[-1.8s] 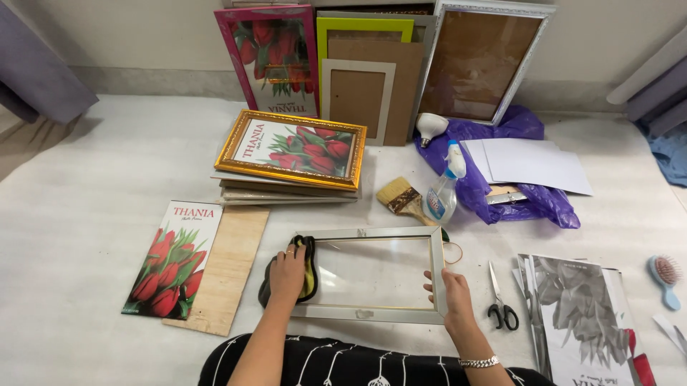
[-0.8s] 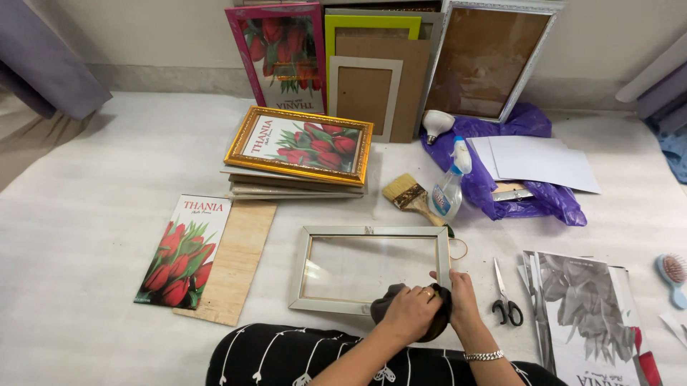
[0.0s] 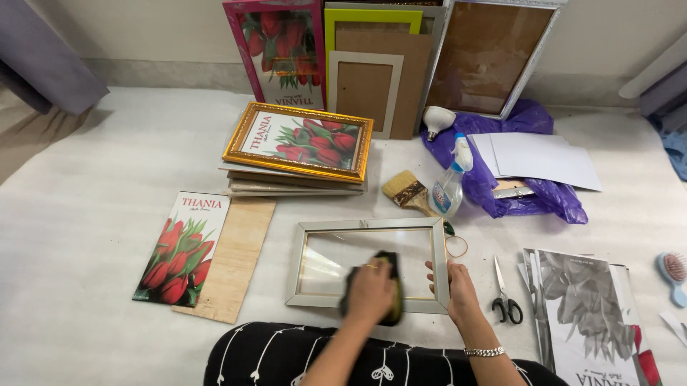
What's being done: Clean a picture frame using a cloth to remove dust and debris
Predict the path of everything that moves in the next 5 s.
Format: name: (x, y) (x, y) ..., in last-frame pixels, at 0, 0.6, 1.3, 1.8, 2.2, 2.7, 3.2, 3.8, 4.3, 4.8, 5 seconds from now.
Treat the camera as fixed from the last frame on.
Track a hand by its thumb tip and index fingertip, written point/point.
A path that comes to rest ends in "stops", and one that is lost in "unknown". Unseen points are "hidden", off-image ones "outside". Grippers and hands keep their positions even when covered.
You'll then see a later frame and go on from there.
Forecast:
black and yellow cloth: (376, 288) (322, 280) (397, 277) (352, 266) (410, 265) (317, 261) (410, 272) (337, 288) (392, 306) (319, 295) (374, 304)
left hand: (390, 281)/(385, 263) (326, 272)/(315, 252) (408, 269)/(411, 250) (355, 251)/(351, 239) (423, 255)/(426, 239) (321, 252)/(316, 235) (426, 263)/(428, 247) (337, 274)/(334, 259) (399, 304)/(416, 288) (327, 292)/(330, 269) (388, 310)/(396, 287)

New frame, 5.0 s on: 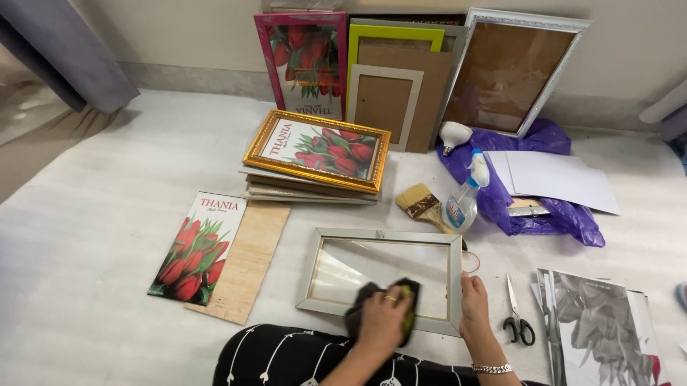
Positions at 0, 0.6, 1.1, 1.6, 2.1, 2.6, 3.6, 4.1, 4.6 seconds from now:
black and yellow cloth: (384, 311) (321, 299) (414, 305) (414, 279) (400, 289) (372, 296) (347, 306) (347, 269) (329, 269)
left hand: (399, 318)/(408, 296) (323, 306)/(339, 300) (428, 300)/(441, 289) (429, 277)/(437, 261) (413, 286)/(426, 270) (384, 303)/(396, 287) (351, 308)/(367, 297) (355, 269)/(364, 250) (334, 266)/(341, 246)

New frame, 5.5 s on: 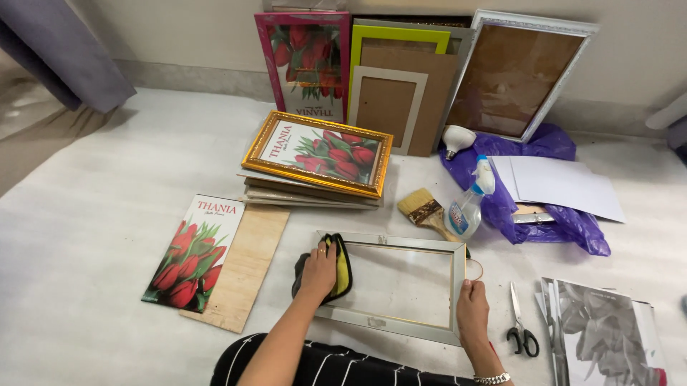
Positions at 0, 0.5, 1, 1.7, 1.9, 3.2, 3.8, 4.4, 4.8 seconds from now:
black and yellow cloth: (326, 269) (419, 284) (324, 284) (360, 302) (323, 304) (357, 325) (343, 323) (313, 305) (324, 278)
left hand: (329, 263)/(331, 244) (440, 277)/(438, 255) (326, 281)/(325, 258) (362, 296)/(365, 279) (326, 295)/(322, 275) (380, 328)/(379, 314) (356, 322)/(365, 313) (322, 301)/(324, 278) (339, 275)/(337, 254)

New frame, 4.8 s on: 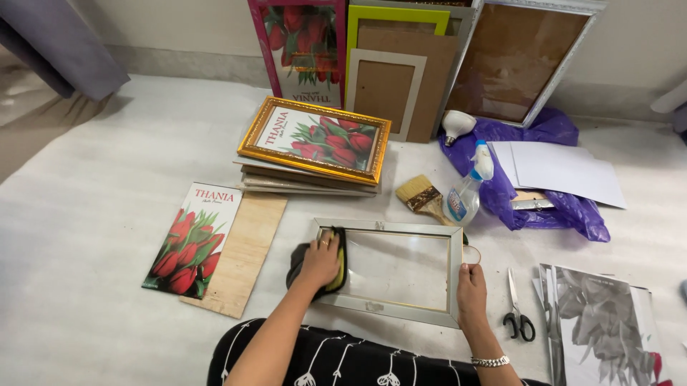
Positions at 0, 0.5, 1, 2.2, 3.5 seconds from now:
black and yellow cloth: (321, 263) (343, 269) (363, 296) (418, 275) (293, 275)
left hand: (335, 259)/(334, 238) (362, 266)/(364, 245) (381, 310)/(401, 294) (441, 266)/(447, 243) (288, 265)/(289, 251)

